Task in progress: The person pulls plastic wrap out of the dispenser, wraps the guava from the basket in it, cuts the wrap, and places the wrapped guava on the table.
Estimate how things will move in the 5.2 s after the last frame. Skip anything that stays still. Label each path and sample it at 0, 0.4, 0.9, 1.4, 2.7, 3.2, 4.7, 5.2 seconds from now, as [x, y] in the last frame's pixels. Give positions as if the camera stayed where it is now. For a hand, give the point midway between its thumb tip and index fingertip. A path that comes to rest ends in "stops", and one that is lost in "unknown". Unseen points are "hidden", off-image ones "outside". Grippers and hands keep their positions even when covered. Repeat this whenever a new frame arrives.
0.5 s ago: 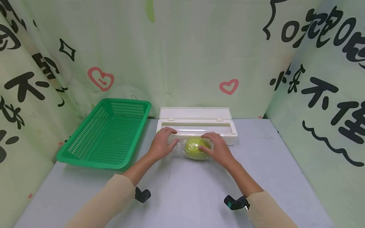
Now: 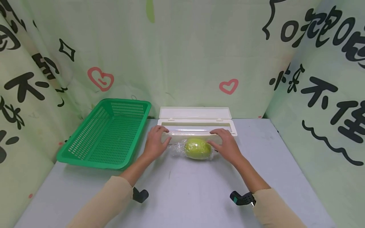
small green cutter slider: [160, 132] [160, 132] [160, 132] [160, 132] [169, 132] [172, 132] [181, 132] [184, 132]
left hand: [175, 135] [171, 133] [167, 131] [167, 133] [171, 134] [173, 134] [183, 134] [185, 134]
right hand: [213, 137] [225, 136] [233, 136] stops

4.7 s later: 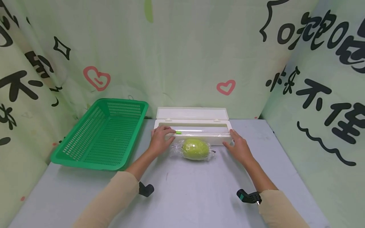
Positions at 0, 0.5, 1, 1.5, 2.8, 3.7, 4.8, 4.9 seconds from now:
small green cutter slider: [179, 132] [182, 133] [186, 133] [187, 133] [187, 133] [187, 133] [214, 133] [219, 133]
right hand: [231, 135] [231, 135] [231, 135] [222, 129] [196, 131] [191, 132] [220, 133] [225, 133]

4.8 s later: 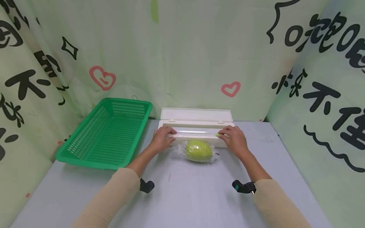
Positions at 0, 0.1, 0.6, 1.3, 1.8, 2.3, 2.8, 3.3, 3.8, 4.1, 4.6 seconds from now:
small green cutter slider: [218, 135] [223, 135] [235, 136] hidden hidden hidden [235, 137] stops
left hand: [181, 135] [180, 136] [181, 136] [182, 137] [183, 136] [186, 138] [185, 136] [184, 137] [182, 137] [181, 141] [178, 152]
right hand: [224, 135] [229, 135] [240, 136] [232, 139] [227, 143] [225, 144] [226, 146] [227, 146] [227, 146] [227, 149] [228, 159]

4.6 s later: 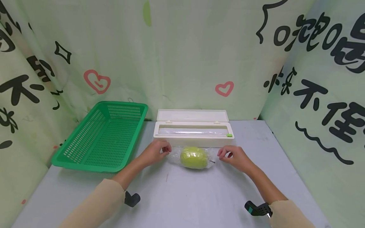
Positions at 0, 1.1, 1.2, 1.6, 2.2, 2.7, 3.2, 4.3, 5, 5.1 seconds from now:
green guava: [194, 158] [194, 155] [194, 155] [194, 154] [198, 155] [203, 152] [206, 150] [203, 148] stops
clear plastic wrap sheet: [193, 156] [193, 155] [193, 154] [192, 154] [193, 153] [195, 151] [197, 148] stops
left hand: [175, 152] [195, 151] [196, 152] [196, 154] [192, 150] [187, 145] [186, 140] [188, 141] [193, 142] [193, 142]
right hand: [224, 157] [205, 149] [204, 151] [199, 154] [202, 154] [207, 152] [210, 150] [207, 148] stops

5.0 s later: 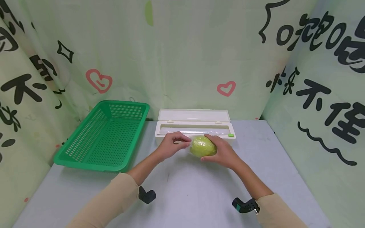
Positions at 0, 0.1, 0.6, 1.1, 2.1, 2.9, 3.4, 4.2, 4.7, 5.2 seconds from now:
clear plastic wrap sheet: [199, 146] [199, 146] [198, 146] [202, 143] [203, 145] [204, 148] [205, 150] [206, 147] [205, 144] [206, 147]
left hand: [195, 141] [195, 142] [194, 143] [194, 140] [196, 140] [200, 143] [199, 147] [200, 142] [199, 138] [201, 144]

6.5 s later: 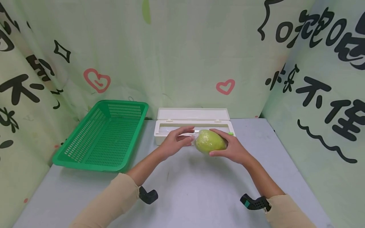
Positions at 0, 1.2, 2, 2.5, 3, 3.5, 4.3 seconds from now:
green guava: [210, 141] [204, 145] [209, 147] [209, 149] [211, 149] [213, 152] [214, 152]
clear plastic wrap sheet: [206, 141] [201, 144] [205, 146] [205, 149] [208, 149] [209, 152] [211, 152]
left hand: [199, 133] [196, 140] [201, 144] [200, 146] [203, 141] [204, 149] [204, 146]
right hand: [213, 141] [207, 144] [211, 146] [211, 148] [213, 148] [215, 150] [217, 149]

